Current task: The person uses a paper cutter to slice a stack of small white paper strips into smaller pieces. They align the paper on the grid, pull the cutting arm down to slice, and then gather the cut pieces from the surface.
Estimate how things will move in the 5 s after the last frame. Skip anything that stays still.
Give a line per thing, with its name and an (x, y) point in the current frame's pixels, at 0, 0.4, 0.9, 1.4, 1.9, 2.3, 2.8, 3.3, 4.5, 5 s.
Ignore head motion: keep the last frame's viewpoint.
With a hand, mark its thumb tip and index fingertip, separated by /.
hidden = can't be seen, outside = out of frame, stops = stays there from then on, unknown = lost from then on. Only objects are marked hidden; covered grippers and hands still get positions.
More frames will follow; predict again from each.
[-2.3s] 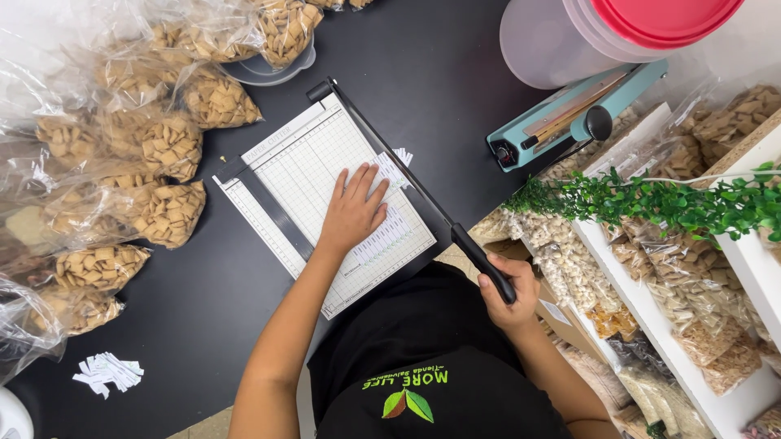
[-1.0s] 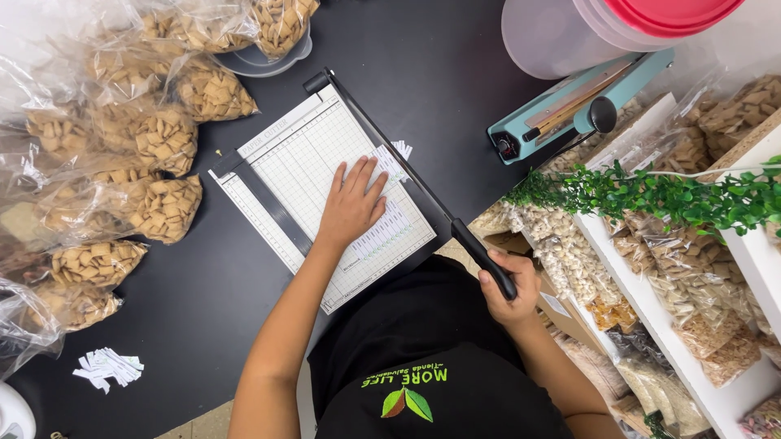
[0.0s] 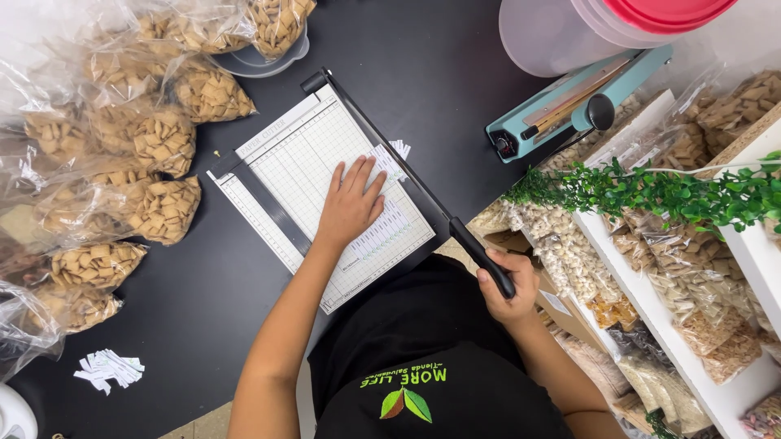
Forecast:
right hand: (480, 266)/(490, 249) (476, 272)/(486, 258) (455, 264)/(464, 255) (467, 278)/(472, 261) (470, 276)/(474, 260) (470, 274)/(473, 258) (470, 273)/(474, 257) (469, 274)/(474, 257) (467, 273)/(472, 261) (462, 269)/(470, 261)

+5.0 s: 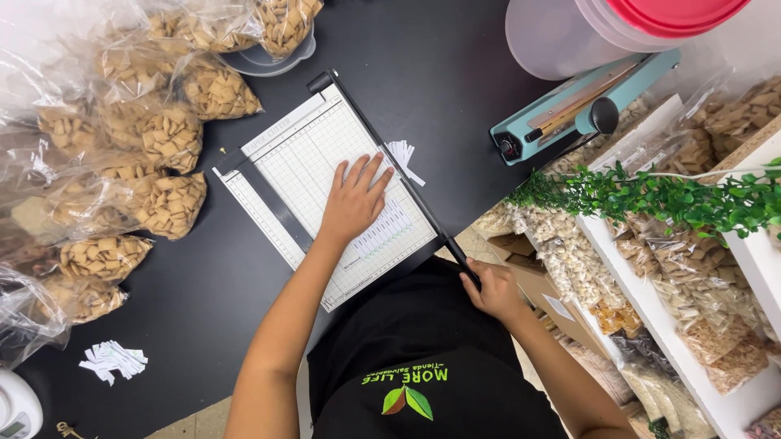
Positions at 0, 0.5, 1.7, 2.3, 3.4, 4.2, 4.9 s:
black paper cutter arm: (415, 199) (412, 198) (403, 213) stops
bunch of cut white paper strips: (403, 155) (403, 155) (408, 156) (413, 153) (410, 167) (412, 167) (386, 185)
left hand: (384, 192)/(392, 170) (384, 194)/(391, 175) (363, 199)/(360, 194) (351, 197)/(352, 195) (353, 206)/(358, 201) (354, 205)/(355, 203) (343, 246)/(338, 230)
right hand: (461, 272)/(469, 263) (452, 268)/(462, 256) (412, 197)/(403, 182) (418, 169)/(418, 147) (420, 175)/(415, 166) (421, 176)/(417, 165) (373, 196)/(370, 183)

